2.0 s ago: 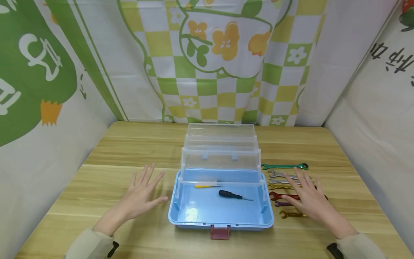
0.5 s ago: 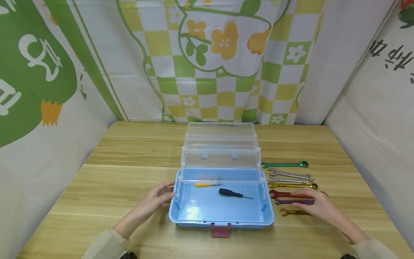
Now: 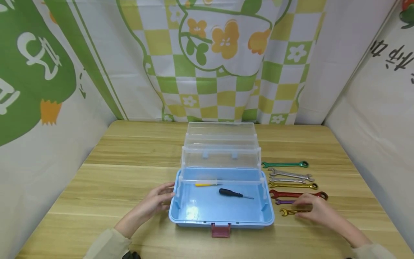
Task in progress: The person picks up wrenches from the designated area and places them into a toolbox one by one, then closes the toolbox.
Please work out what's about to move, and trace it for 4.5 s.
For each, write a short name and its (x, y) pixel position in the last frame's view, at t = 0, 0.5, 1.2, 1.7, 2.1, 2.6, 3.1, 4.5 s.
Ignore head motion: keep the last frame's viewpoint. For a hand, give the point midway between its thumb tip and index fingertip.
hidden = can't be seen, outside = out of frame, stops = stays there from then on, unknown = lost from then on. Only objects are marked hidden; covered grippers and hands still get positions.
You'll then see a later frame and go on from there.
gold ratchet wrench: (303, 212) (302, 211) (300, 211) (297, 209) (294, 202) (289, 185) (280, 171) (232, 158)
right hand: (285, 208) (284, 210) (284, 210) (284, 208) (282, 201) (279, 184) (267, 171) (220, 158)

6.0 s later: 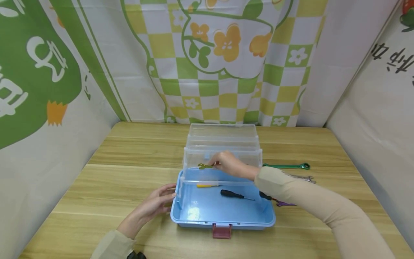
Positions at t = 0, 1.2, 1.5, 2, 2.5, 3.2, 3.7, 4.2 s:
right hand: (205, 166) (206, 166) (208, 166) (219, 167) (238, 165) (266, 173) (276, 185) (281, 193)

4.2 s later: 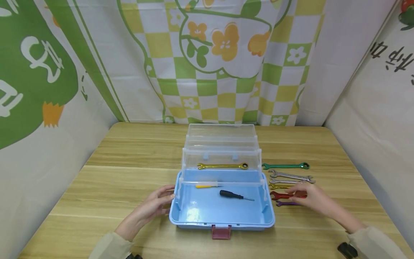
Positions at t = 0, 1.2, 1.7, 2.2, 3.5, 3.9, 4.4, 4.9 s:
purple wrench: (292, 204) (298, 204) (297, 205) (297, 205) (294, 197) (292, 187) (285, 175) (272, 169)
right hand: (280, 194) (283, 202) (283, 203) (284, 204) (285, 195) (285, 187) (278, 176) (266, 169)

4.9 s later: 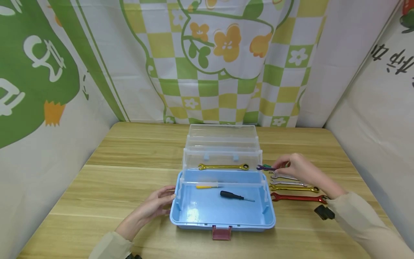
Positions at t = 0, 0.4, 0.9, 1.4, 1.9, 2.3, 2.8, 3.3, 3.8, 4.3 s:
purple wrench: (276, 169) (266, 165) (252, 161) (238, 161) (225, 163) (218, 166) (213, 170) stops
right hand: (267, 170) (258, 165) (244, 162) (230, 161) (216, 163) (210, 165) (205, 171) (202, 172) stops

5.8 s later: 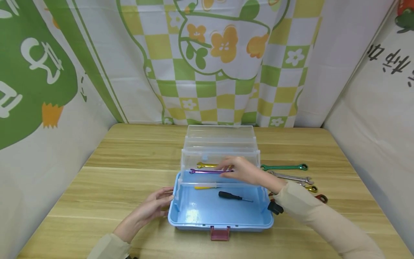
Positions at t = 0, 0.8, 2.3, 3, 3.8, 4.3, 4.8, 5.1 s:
red ratchet wrench: (321, 198) (321, 198) (321, 198) (321, 198) (296, 197) stops
right hand: (212, 173) (239, 172) (274, 187) (277, 194) stops

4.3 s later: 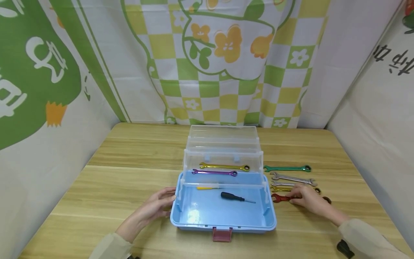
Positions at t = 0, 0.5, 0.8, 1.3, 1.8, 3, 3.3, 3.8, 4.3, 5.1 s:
red ratchet wrench: (299, 199) (299, 199) (300, 199) (301, 200) (300, 201) (301, 192) (301, 188) (299, 182) (288, 175) (260, 168)
right hand: (280, 196) (280, 196) (280, 198) (281, 200) (282, 201) (284, 194) (285, 191) (282, 184) (270, 178) (246, 170)

